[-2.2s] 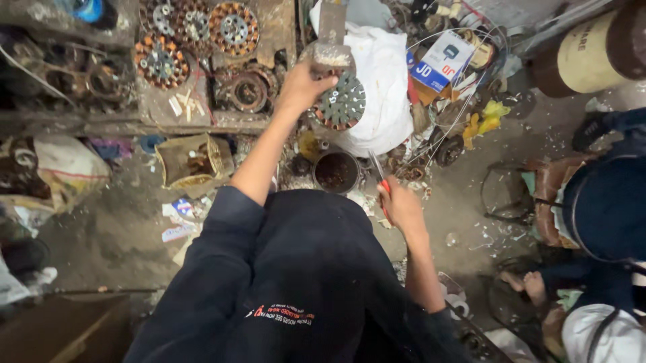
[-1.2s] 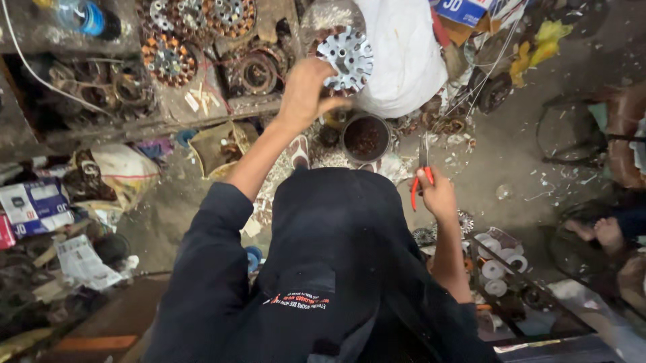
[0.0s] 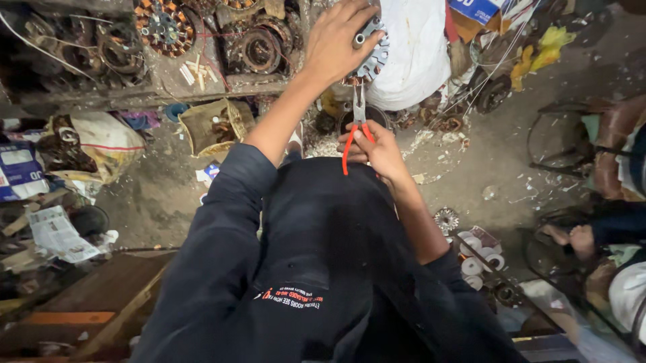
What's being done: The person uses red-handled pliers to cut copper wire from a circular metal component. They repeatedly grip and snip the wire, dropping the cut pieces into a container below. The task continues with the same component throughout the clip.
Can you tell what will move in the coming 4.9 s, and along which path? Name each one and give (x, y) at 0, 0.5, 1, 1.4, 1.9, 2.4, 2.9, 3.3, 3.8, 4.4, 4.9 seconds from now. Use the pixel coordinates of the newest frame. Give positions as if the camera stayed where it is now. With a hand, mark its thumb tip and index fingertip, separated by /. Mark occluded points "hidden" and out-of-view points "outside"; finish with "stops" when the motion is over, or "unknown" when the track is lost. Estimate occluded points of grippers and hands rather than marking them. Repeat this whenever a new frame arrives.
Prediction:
red-handled pliers: (359, 123) (357, 125) (365, 129) (366, 118) (362, 119) (362, 116) (369, 132) (363, 120) (368, 123) (365, 130) (368, 122)
left hand: (379, 36)/(374, 9) (371, 36)/(371, 12) (368, 37)/(368, 8) (366, 36)/(368, 6) (365, 41)/(367, 8) (363, 39)/(366, 12) (363, 30)/(357, 1) (362, 36)/(371, 11) (359, 31)/(371, 8) (363, 35)/(370, 12) (360, 42)/(371, 14)
right hand: (358, 132)/(351, 129) (350, 125)/(344, 132) (359, 136)/(350, 129) (365, 129)/(349, 122) (363, 114)/(358, 129) (356, 113)/(353, 125) (367, 137)/(354, 135) (362, 130)/(348, 130) (363, 126)/(365, 120) (362, 137)/(353, 131) (361, 125)/(355, 129)

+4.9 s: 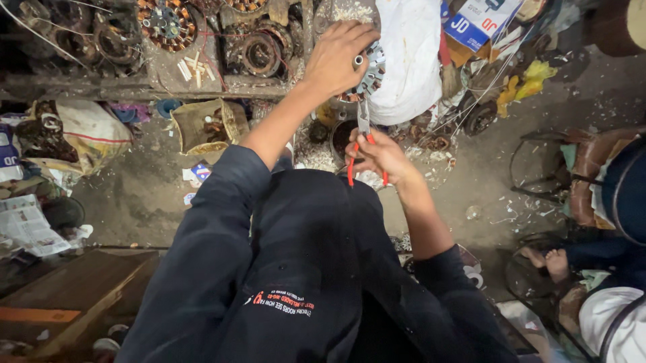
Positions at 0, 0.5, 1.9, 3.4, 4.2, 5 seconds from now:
red-handled pliers: (364, 133) (363, 128) (348, 135) (358, 137) (365, 136) (359, 134)
left hand: (362, 56)/(374, 31) (363, 56)/(374, 32) (362, 52)/(377, 36) (361, 47)/(368, 22) stops
right hand: (358, 135)/(351, 139) (353, 133)/(348, 137) (346, 136)/(337, 139) (352, 143)/(344, 135) (354, 141)/(348, 135) (355, 133)/(344, 131)

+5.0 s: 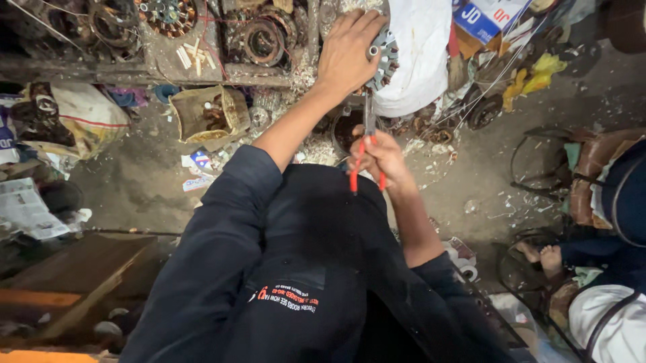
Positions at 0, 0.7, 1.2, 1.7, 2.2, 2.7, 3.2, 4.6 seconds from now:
red-handled pliers: (368, 136) (365, 133) (373, 138) (396, 153) (370, 140) (367, 141) (361, 136) (365, 133)
left hand: (375, 50)/(382, 18) (373, 54)/(380, 20) (375, 53)/(380, 20) (373, 50)/(376, 12) (380, 50)/(393, 28) stops
right hand: (364, 136)/(353, 132) (361, 134)/(349, 130) (377, 127)/(370, 132) (392, 146)/(385, 140) (371, 147)/(358, 141) (368, 148)/(357, 140) (361, 140)/(350, 127) (362, 141)/(356, 126)

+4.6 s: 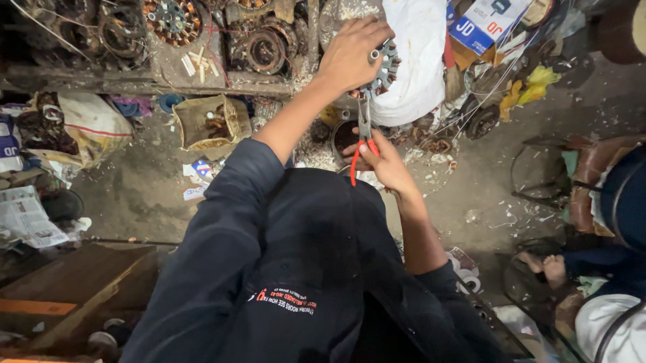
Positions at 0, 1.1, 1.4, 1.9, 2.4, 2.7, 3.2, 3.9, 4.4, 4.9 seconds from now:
red-handled pliers: (365, 137) (368, 136) (376, 152) (364, 141) (359, 138) (359, 134) (369, 143) (367, 136) (361, 134) (362, 132)
left hand: (378, 55)/(389, 32) (376, 52)/(385, 29) (376, 49)/(387, 15) (381, 57)/(396, 41) (380, 59)/(394, 39) (379, 58)/(394, 37) (377, 53)/(390, 29) (376, 57)/(391, 31) (372, 56)/(386, 31) (374, 55)/(385, 31)
right hand: (362, 145)/(356, 130) (365, 148)/(356, 134) (377, 159)/(369, 148) (364, 148)/(353, 140) (358, 138)/(356, 132) (359, 137)/(349, 128) (362, 147)/(357, 135) (362, 142)/(355, 136) (356, 138)/(352, 135) (364, 131)/(354, 134)

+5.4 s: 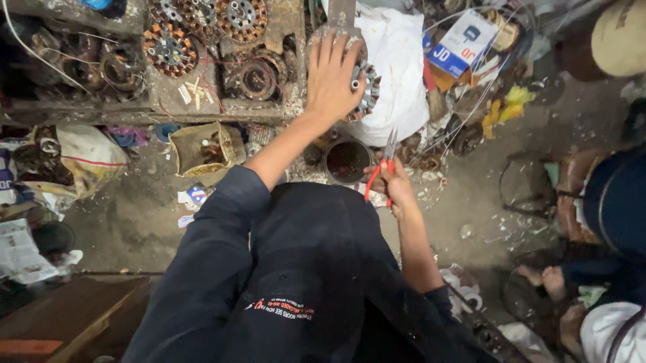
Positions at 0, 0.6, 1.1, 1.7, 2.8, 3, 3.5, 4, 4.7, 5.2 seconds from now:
red-handled pliers: (387, 161) (367, 155) (363, 152) (362, 144) (359, 154) (356, 154) (359, 154) (358, 155) (352, 153) (355, 146)
left hand: (359, 75)/(358, 45) (360, 78)/(371, 58) (357, 76)/(370, 58) stops
right hand: (382, 162)/(375, 156) (367, 160)/(356, 157) (364, 155)/(358, 151) (358, 152)/(359, 151) (356, 161)/(348, 156) (351, 158)/(343, 156) (357, 156)/(347, 156) (353, 159)/(346, 158) (349, 154)/(342, 155) (354, 150)/(347, 154)

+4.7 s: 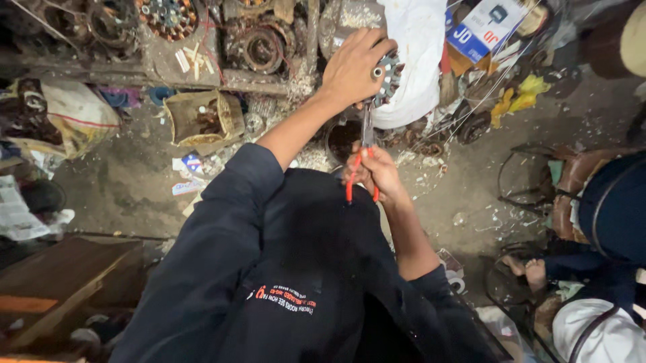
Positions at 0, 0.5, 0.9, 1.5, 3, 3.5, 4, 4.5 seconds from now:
red-handled pliers: (365, 148) (369, 141) (405, 166) (376, 150) (372, 154) (369, 147) (366, 145) (363, 144)
left hand: (377, 70)/(392, 48) (378, 69)/(392, 46) (382, 60)/(380, 27) (383, 67)/(402, 45) (378, 69)/(395, 45) stops
right hand: (363, 150)/(354, 150) (369, 145)/(360, 148) (398, 166)/(400, 152) (376, 159)/(366, 150) (368, 160)/(361, 149) (364, 153)/(356, 148) (361, 150)/(353, 146) (359, 143)/(350, 150)

